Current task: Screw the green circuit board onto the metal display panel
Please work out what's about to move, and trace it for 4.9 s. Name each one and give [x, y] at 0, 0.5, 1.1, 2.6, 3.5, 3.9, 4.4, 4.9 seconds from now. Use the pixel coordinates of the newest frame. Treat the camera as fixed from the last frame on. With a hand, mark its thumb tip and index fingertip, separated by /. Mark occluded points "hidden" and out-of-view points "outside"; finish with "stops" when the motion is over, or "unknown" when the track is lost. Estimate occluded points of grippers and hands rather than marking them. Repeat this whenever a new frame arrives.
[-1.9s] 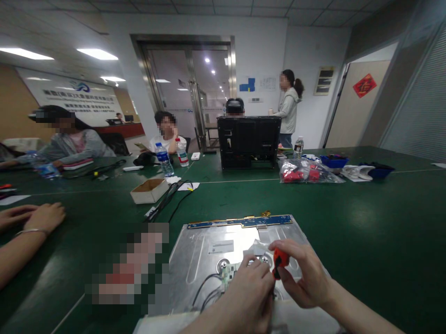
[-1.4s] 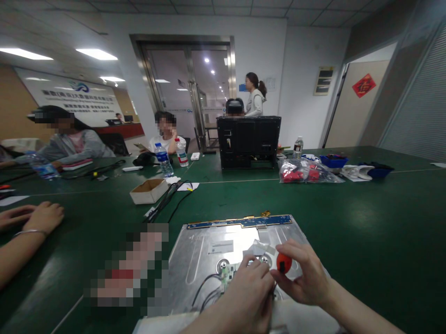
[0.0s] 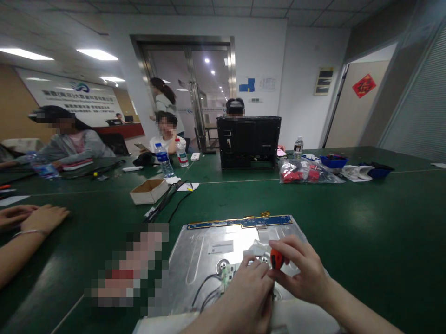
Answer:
right hand: [273, 267]/[267, 244] [281, 260]/[273, 244] [275, 261]/[268, 244] [278, 258]/[273, 243] [275, 259]/[271, 244] [282, 258]/[273, 241] [285, 257]/[272, 240] [279, 256]/[268, 240]

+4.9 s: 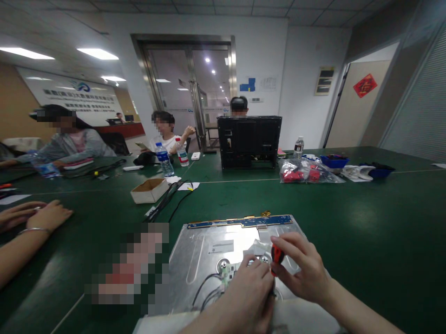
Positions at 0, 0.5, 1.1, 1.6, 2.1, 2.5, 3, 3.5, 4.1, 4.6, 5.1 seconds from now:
right hand: [279, 256]/[269, 240] [279, 259]/[271, 241] [282, 261]/[275, 244] [277, 257]/[270, 242] [278, 261]/[277, 245] [283, 263]/[275, 243] [282, 259]/[275, 238] [274, 261]/[268, 241] [273, 263]/[270, 239] [275, 261]/[270, 241] [277, 262]/[273, 241]

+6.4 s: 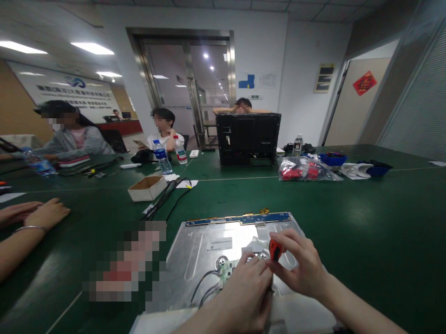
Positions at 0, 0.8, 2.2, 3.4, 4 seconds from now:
right hand: [273, 255]/[268, 238] [279, 254]/[270, 235] [282, 260]/[272, 240] [281, 257]/[273, 237] [282, 256]/[275, 236]

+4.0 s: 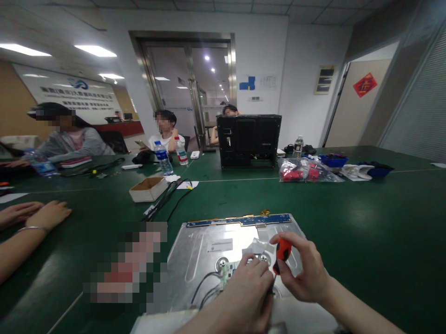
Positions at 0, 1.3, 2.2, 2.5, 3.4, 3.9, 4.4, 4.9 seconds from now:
left hand: [271, 302]/[276, 292] [271, 301]/[272, 294] [271, 302]/[275, 293] [271, 300]/[275, 293] [272, 300]/[274, 294] [271, 298]/[276, 291] [271, 293]/[274, 288] [274, 296]/[271, 289]
right hand: [283, 258]/[276, 238] [282, 258]/[272, 237] [276, 255]/[270, 230] [281, 260]/[273, 236] [276, 257]/[274, 228] [279, 256]/[271, 236] [278, 255]/[271, 231] [274, 257]/[271, 235]

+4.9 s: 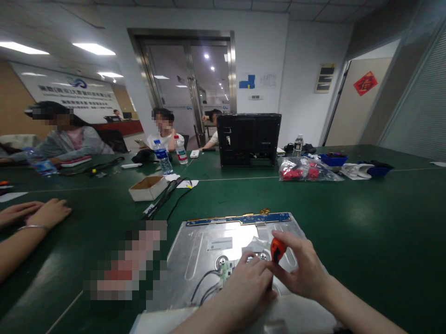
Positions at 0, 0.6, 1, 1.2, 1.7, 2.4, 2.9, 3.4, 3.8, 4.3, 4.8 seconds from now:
right hand: [273, 256]/[270, 234] [283, 260]/[274, 231] [278, 259]/[272, 232] [280, 259]/[275, 231] [280, 259]/[273, 233] [281, 263]/[273, 238] [279, 260]/[272, 236] [275, 256]/[270, 231] [274, 258]/[273, 235] [281, 261]/[273, 233] [283, 262]/[275, 235]

